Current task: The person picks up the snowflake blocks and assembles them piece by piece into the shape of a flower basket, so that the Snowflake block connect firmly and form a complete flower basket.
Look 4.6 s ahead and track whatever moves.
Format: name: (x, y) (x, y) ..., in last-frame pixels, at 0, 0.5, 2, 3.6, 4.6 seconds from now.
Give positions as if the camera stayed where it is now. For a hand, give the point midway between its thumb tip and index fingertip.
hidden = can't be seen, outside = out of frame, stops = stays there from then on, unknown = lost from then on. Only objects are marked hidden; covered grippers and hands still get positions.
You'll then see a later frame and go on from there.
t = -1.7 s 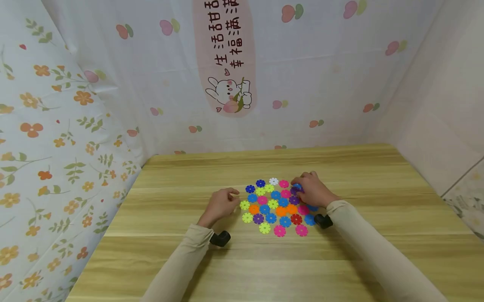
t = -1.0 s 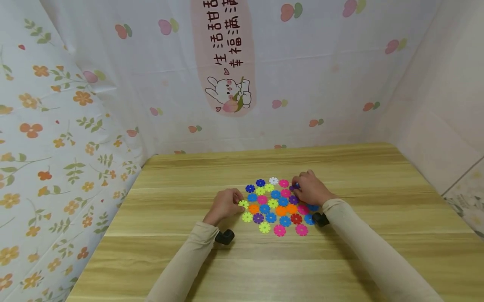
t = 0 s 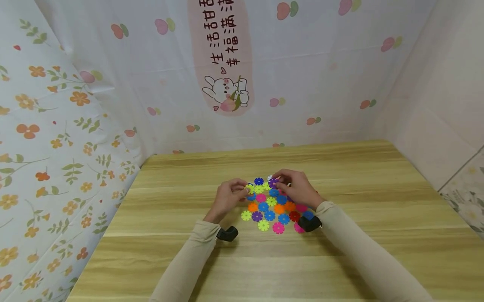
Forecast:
purple snowflake block: (273, 183) (265, 184) (261, 190) (263, 190) (265, 187)
right hand: (276, 183) (271, 182) (283, 188) (319, 196) (312, 188)

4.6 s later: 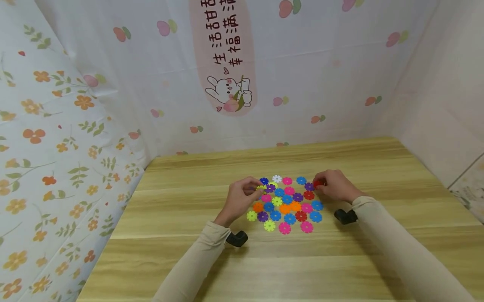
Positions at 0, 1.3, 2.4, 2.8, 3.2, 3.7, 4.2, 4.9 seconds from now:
red snowflake block: (318, 184) (282, 188) (281, 186) (282, 185) (279, 189) (280, 190) stops
right hand: (318, 188) (283, 190) (282, 187) (283, 188) (281, 190) stops

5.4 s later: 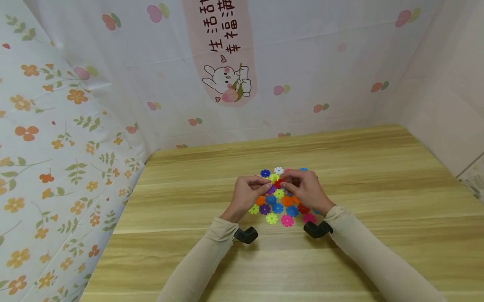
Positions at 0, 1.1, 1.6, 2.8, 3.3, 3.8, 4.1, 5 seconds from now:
blue snowflake block: hidden (320, 198) (319, 196) (307, 191) (291, 183) (283, 184) stops
right hand: (282, 183) (316, 192) (320, 194) (310, 190) (296, 185) (288, 184) stops

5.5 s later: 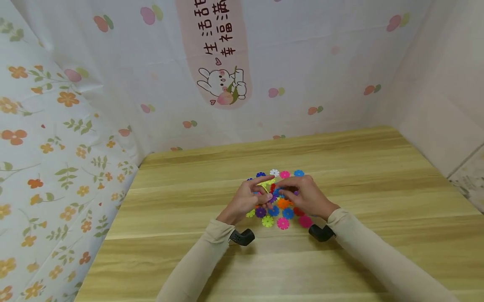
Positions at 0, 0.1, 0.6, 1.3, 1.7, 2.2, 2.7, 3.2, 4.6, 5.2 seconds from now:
red snowflake block: (272, 189) (273, 187) (273, 188) (267, 186) (264, 187) (266, 189) (269, 190) (270, 190) (266, 191) (261, 190)
blue snowflake block: (278, 192) (278, 193) (280, 190) (275, 187) (273, 187) (274, 189) (275, 191) (276, 190) (272, 192) (266, 188)
blue snowflake block: (314, 212) (314, 212) (314, 212) (313, 210) (315, 207) (298, 196) (284, 191) (283, 193) (285, 193) (271, 188)
left hand: (277, 188) (278, 188) (281, 194) (279, 190) (279, 194) (280, 194) (283, 195) (284, 196) (281, 197) (277, 194)
right hand: (280, 192) (281, 191) (283, 186) (316, 209) (316, 209) (301, 197) (289, 193) (288, 194) (286, 196) (303, 220)

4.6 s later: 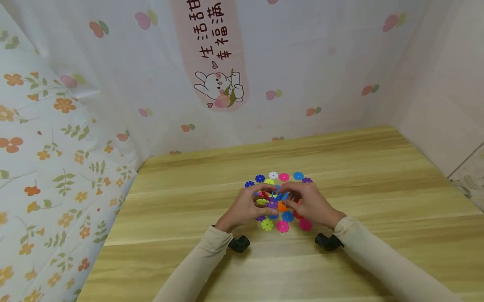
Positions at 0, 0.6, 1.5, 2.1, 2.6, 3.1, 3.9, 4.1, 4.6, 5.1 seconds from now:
red snowflake block: (265, 195) (260, 193) (261, 198) (264, 197) (265, 198) (267, 199) (258, 201) (258, 202) (260, 203) (263, 204)
blue snowflake block: (271, 195) (264, 192) (267, 195) (270, 195) (272, 196) (273, 196) (261, 195) (261, 196) (264, 197) (266, 198)
blue snowflake block: (283, 197) (268, 192) (272, 195) (277, 195) (278, 196) (280, 196) (266, 193) (265, 193) (269, 194) (271, 196)
pink snowflake block: (305, 225) (303, 223) (295, 214) (284, 199) (284, 199) (284, 199) (273, 193) (273, 193) (275, 195) (277, 197)
red snowflake block: (298, 215) (298, 215) (298, 215) (298, 215) (298, 215) (298, 215) (299, 215) (299, 214) (291, 204) (283, 200)
right hand: (284, 199) (303, 224) (297, 216) (288, 200) (287, 202) (287, 203) (299, 218) (298, 218) (292, 207) (286, 203)

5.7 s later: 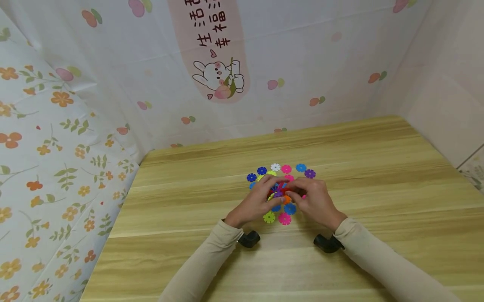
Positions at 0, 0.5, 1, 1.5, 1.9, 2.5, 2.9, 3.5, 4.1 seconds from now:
purple snowflake block: (278, 195) (277, 193) (275, 194) (272, 189) (270, 189) (270, 187) (272, 189) (272, 188) (274, 186)
blue snowflake block: (275, 188) (275, 187) (269, 186) (264, 184) (262, 184) (262, 183) (264, 185) stops
pink snowflake block: (281, 186) (280, 187) (276, 185) (270, 182) (268, 183) (267, 180) (268, 183) (269, 182) (271, 180)
red snowflake block: (286, 190) (284, 189) (282, 189) (277, 183) (275, 184) (275, 181) (276, 182) (276, 181) (278, 179)
blue snowflake block: (290, 209) (290, 209) (290, 209) (290, 209) (290, 209) (291, 206) (285, 189) stops
left hand: (291, 190) (290, 190) (285, 194) (280, 191) (278, 192) (280, 189) (283, 191) (282, 188) (283, 185)
right hand: (288, 193) (286, 193) (287, 189) (288, 193) (291, 211) (292, 209) (291, 193) (286, 187) (287, 186)

